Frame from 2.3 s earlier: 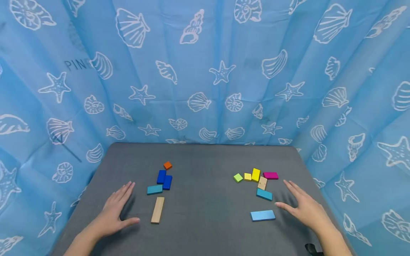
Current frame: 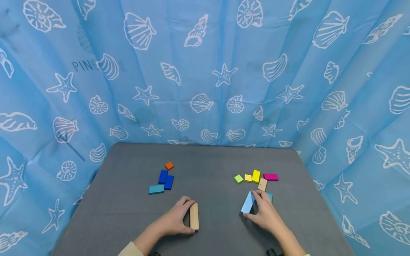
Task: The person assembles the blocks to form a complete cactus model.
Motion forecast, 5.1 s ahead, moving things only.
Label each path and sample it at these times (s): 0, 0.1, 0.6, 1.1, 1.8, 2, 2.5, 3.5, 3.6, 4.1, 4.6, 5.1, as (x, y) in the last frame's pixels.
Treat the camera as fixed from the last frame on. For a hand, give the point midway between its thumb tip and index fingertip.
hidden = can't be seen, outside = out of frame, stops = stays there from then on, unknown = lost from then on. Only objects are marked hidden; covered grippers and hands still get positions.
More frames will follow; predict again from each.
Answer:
long natural wood block: (194, 216) (197, 216) (205, 223) stops
long light blue block: (248, 203) (245, 201) (232, 193) (216, 190) (207, 196) stops
small lime green block: (238, 178) (238, 178) (238, 178) (238, 178) (238, 178) (238, 178) (238, 178) (238, 178) (238, 178) (238, 178) (237, 178) (229, 176)
left hand: (201, 217) (204, 217) (212, 225) (213, 226) (210, 225) (210, 225) (211, 225) (214, 215) stops
right hand: (251, 202) (248, 200) (235, 193) (220, 189) (210, 195) (209, 196) (209, 197) (233, 176) (236, 175) (241, 176) (239, 179) (231, 178)

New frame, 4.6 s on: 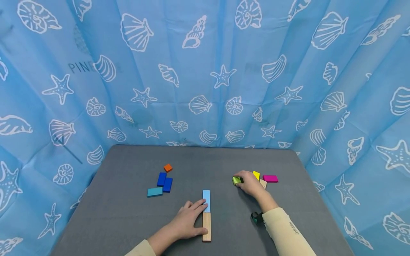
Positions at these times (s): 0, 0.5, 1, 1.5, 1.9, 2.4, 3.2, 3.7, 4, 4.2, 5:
small lime green block: (236, 180) (228, 178) (219, 177) (210, 178) (206, 182) (206, 186) stops
right hand: (239, 181) (230, 179) (222, 178) (212, 178) (207, 182) (207, 186) (215, 179) (228, 182) (235, 184) (242, 185) (265, 197)

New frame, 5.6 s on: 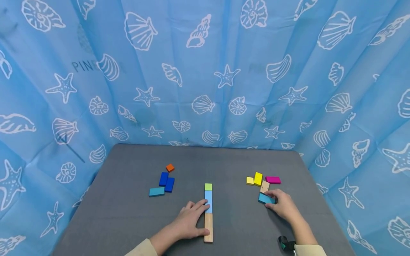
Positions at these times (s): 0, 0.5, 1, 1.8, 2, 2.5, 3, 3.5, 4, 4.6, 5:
teal rectangular block: (266, 199) (258, 192) (249, 191) (234, 189) (229, 191) (220, 194) stops
right hand: (269, 200) (260, 194) (252, 192) (236, 190) (231, 191) (223, 194) (221, 195) (229, 189) (242, 189) (258, 189) (268, 189)

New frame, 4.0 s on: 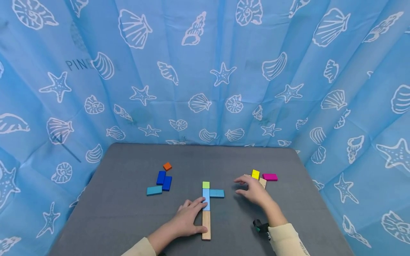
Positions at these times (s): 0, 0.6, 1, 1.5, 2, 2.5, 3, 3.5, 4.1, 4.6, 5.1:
short natural wood block: (263, 183) (263, 183) (262, 185) (262, 184) (263, 182) (246, 175) (235, 175) (225, 176) (222, 182) stops
right hand: (239, 187) (255, 186) (265, 187) (265, 185) (265, 183) (250, 175) (239, 176) (229, 178) (224, 182) stops

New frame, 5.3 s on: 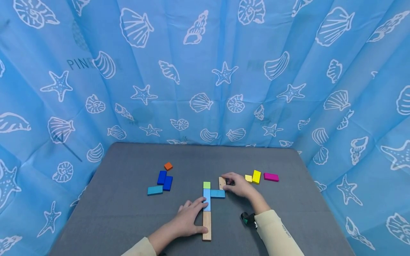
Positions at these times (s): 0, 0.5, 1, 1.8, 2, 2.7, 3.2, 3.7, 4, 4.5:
yellow rectangular block: (256, 176) (256, 176) (256, 176) (256, 175) (257, 173) (241, 167) (233, 166) (225, 166) (222, 168) (222, 170)
right hand: (226, 182) (229, 177) (248, 174) (259, 176) (260, 173) (245, 167) (237, 166) (228, 165) (226, 167) (225, 169)

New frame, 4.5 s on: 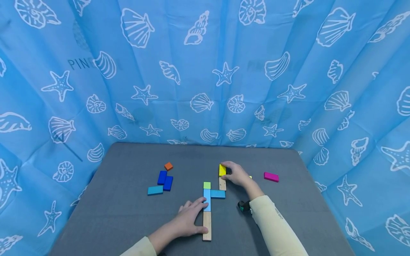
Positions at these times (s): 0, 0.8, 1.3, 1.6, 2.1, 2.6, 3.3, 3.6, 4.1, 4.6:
dark blue rectangular block: (168, 183) (168, 183) (168, 183) (168, 183) (168, 183) (168, 183) (168, 184) (168, 183) (178, 181) (190, 174)
left hand: (215, 217) (215, 217) (215, 217) (215, 217) (208, 204) (172, 184) (175, 183) (175, 182) (185, 180) (195, 173)
right hand: (225, 170) (225, 168) (224, 180) (224, 185) (224, 185) unknown

